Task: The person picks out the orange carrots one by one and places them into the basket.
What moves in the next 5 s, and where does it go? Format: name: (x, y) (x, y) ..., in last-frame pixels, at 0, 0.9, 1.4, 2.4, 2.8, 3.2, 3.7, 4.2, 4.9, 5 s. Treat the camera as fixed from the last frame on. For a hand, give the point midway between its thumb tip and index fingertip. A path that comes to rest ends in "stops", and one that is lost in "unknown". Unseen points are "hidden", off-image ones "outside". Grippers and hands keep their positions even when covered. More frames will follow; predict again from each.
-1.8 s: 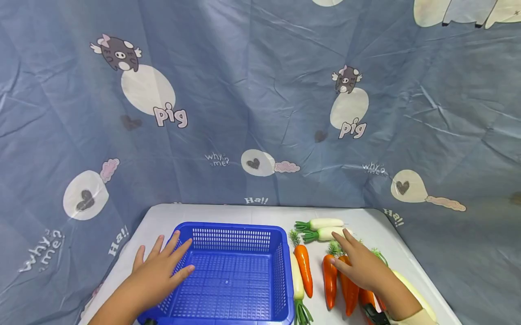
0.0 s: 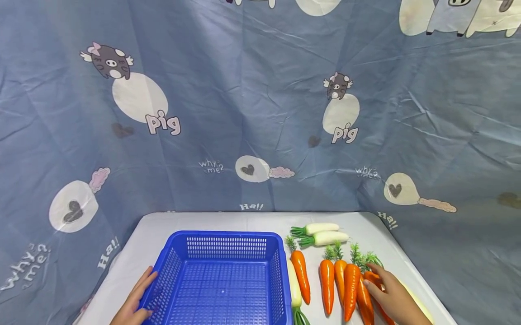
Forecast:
orange carrot with green top: (378, 292) (378, 292) (378, 291) (379, 293) (377, 290) (373, 285) (367, 279) (362, 272) (344, 266) (340, 267)
right hand: (357, 274) (365, 290) (368, 296) (369, 293) (368, 289) (368, 280) (364, 274) (359, 267) (340, 264) (337, 264)

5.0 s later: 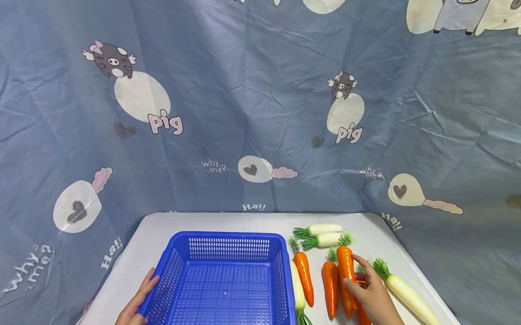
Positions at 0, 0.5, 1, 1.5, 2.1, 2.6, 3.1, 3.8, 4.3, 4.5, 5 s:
orange carrot with green top: (348, 272) (331, 269) (319, 266) (307, 261) (293, 255) (279, 254) (264, 253) (249, 251) (237, 249) (231, 249) (220, 255)
right hand: (342, 266) (324, 263) (313, 261) (301, 255) (286, 249) (272, 248) (258, 248) (244, 246) (230, 242) (224, 242) (214, 246)

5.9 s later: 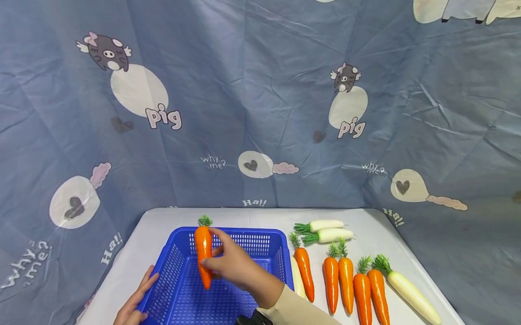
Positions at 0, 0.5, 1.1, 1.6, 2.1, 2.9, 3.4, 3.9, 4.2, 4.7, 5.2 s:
orange carrot with green top: (204, 254) (197, 261) (188, 273) (180, 292) stops
right hand: (199, 246) (191, 252) (183, 262) (181, 268) (183, 267) (187, 261) (202, 251) (213, 248) (221, 250) (230, 255) (238, 259)

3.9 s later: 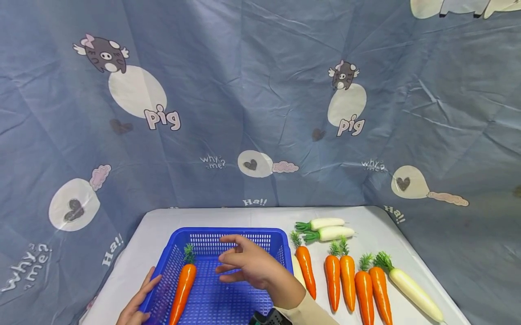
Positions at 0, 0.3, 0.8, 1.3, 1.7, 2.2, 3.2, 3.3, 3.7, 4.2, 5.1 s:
right hand: (214, 248) (222, 250) (231, 255) (239, 258) (247, 259) (260, 256) (286, 253) (289, 254) (297, 254) (309, 257) (327, 268)

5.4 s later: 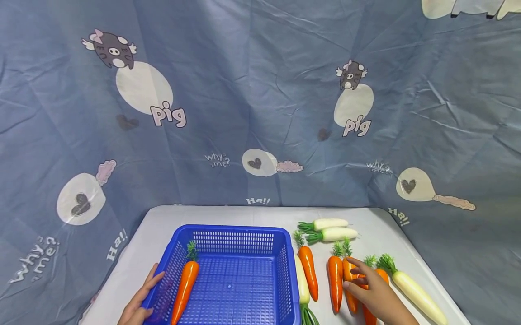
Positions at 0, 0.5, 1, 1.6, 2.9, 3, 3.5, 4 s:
right hand: (338, 271) (347, 274) (355, 275) (363, 281) (369, 287) (369, 288) (370, 288) (372, 284)

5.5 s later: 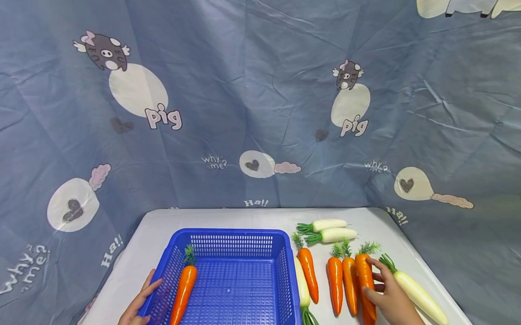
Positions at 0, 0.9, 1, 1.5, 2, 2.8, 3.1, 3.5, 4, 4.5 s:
orange carrot with green top: (366, 283) (347, 281) (346, 280) (334, 280) (326, 277) (313, 274) (306, 273) (295, 273) (287, 271) (278, 267)
right hand: (358, 273) (338, 272) (336, 272) (325, 269) (318, 267) (305, 263) (299, 264) (288, 264) (280, 262) (270, 256)

